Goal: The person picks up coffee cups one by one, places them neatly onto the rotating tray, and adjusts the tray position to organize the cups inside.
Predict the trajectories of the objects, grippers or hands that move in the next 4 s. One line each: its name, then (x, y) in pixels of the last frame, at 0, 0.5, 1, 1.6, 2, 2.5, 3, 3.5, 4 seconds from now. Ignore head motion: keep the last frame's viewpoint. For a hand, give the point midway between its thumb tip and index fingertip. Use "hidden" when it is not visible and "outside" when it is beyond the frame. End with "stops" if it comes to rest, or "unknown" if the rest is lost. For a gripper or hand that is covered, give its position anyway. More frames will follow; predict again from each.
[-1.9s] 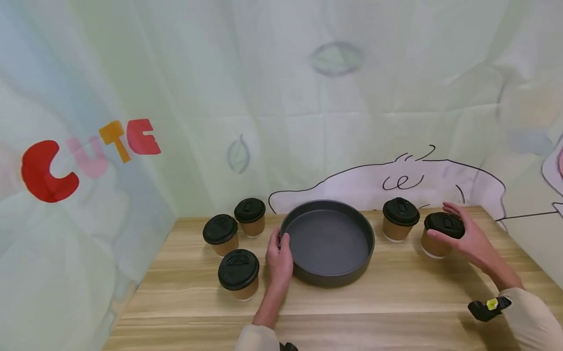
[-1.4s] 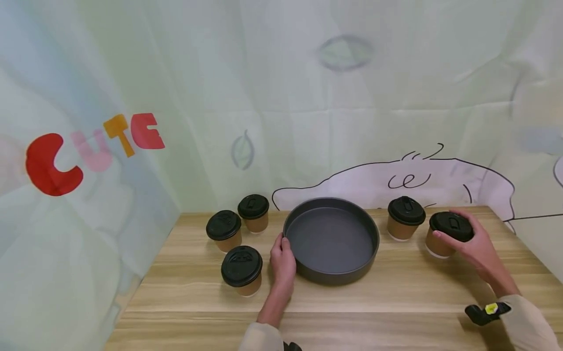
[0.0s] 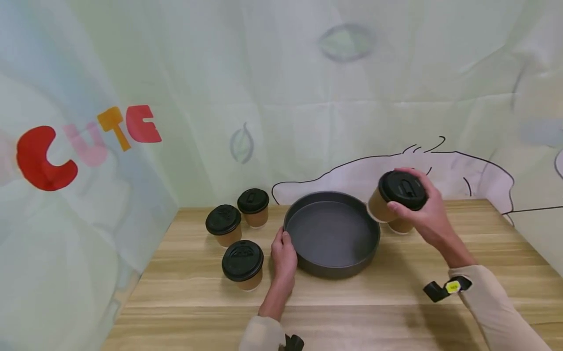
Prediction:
brown coffee cup with black lid: (397, 197) (324, 220) (315, 234) (311, 238) (311, 238) (311, 238) (311, 238) (310, 237) (303, 230)
right hand: (382, 187) (307, 211) (296, 226) (292, 232) (293, 234) (306, 218) (353, 208) (358, 211) (365, 223)

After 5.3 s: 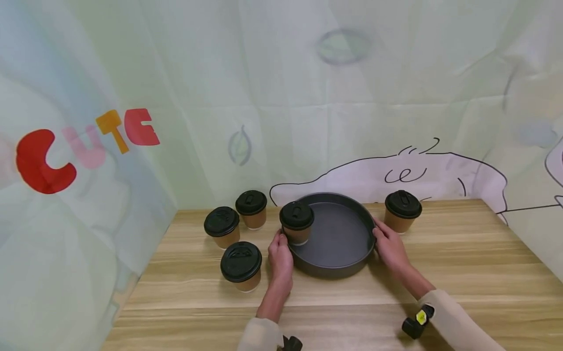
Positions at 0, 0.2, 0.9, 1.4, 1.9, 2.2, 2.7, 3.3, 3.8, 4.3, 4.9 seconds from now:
brown coffee cup with black lid: (402, 211) (402, 211) (402, 211) (402, 211) (400, 211) (400, 212) (400, 212) (403, 218) (388, 206) (343, 223) (318, 241)
right hand: (362, 222) (362, 225) (364, 226) (387, 187) (388, 195) (387, 200) (387, 201) (388, 206) (372, 195) (327, 213) (299, 234)

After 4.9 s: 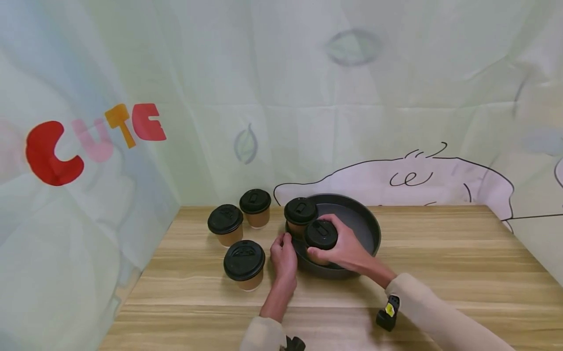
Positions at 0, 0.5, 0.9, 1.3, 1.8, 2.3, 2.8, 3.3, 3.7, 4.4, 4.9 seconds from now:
brown coffee cup with black lid: (301, 216) (301, 216) (301, 216) (301, 216) (301, 216) (301, 217) (301, 214) (302, 211) (302, 210) (308, 202) (310, 201)
brown coffee cup with black lid: (321, 242) (318, 242) (318, 242) (320, 244) (320, 244) (321, 244) (316, 242) (311, 238) (311, 239) (304, 232) (303, 230)
right hand: (302, 234) (300, 236) (300, 235) (318, 224) (363, 207) (362, 215) (363, 222) (364, 220) (358, 213) (363, 220) (359, 215)

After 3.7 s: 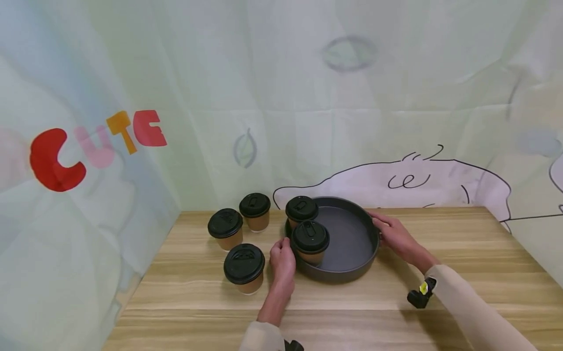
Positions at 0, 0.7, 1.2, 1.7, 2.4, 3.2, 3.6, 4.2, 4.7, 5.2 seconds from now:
brown coffee cup with black lid: (302, 213) (308, 205) (309, 204) (315, 203) (319, 204) stops
brown coffee cup with black lid: (311, 242) (303, 235) (302, 233) (300, 226) (300, 223) (301, 223) (302, 223) (305, 219) stops
left hand: (276, 236) (275, 237) (274, 237) (274, 237) (274, 238) (275, 238) (274, 238) (248, 216) (239, 241) (243, 247)

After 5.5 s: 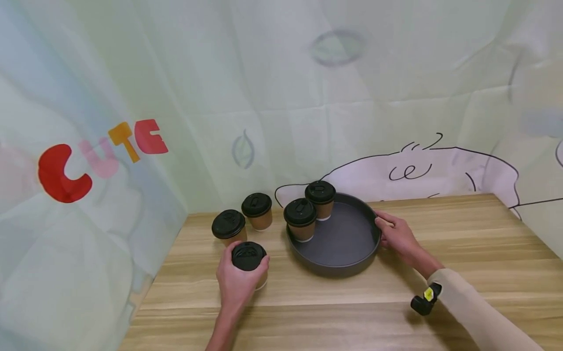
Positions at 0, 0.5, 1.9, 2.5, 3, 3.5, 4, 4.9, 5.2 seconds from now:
brown coffee cup with black lid: (300, 219) (300, 219) (300, 219) (300, 219) (300, 219) (300, 219) (298, 216) (300, 208) (301, 207)
brown coffee cup with black lid: (249, 265) (260, 249) (317, 236) (320, 239) (318, 240) (318, 242) (319, 243) (310, 237) (309, 236)
left hand: (245, 248) (256, 233) (311, 221) (314, 227) (312, 225) (276, 221) (272, 233) (277, 232) (277, 232)
right hand: (362, 214) (362, 214) (362, 215) (363, 215) (362, 215) (362, 214) (362, 215) (365, 226) (362, 214)

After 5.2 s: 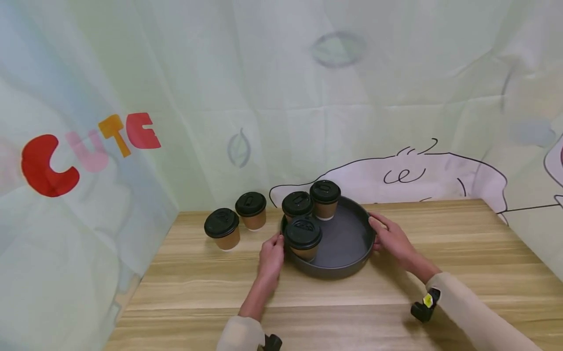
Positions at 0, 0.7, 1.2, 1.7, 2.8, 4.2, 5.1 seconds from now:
brown coffee cup with black lid: (325, 199) (333, 200) (341, 203) (344, 204) (355, 211) stops
brown coffee cup with black lid: (297, 208) (302, 202) (310, 201) (312, 200) (325, 200) stops
brown coffee cup with black lid: (304, 237) (298, 232) (295, 225) (296, 223) (299, 213) stops
left hand: (271, 232) (272, 232) (271, 233) (273, 233) (271, 233) (207, 207) (218, 216)
right hand: (356, 216) (359, 224) (359, 219) (357, 219) (358, 224) stops

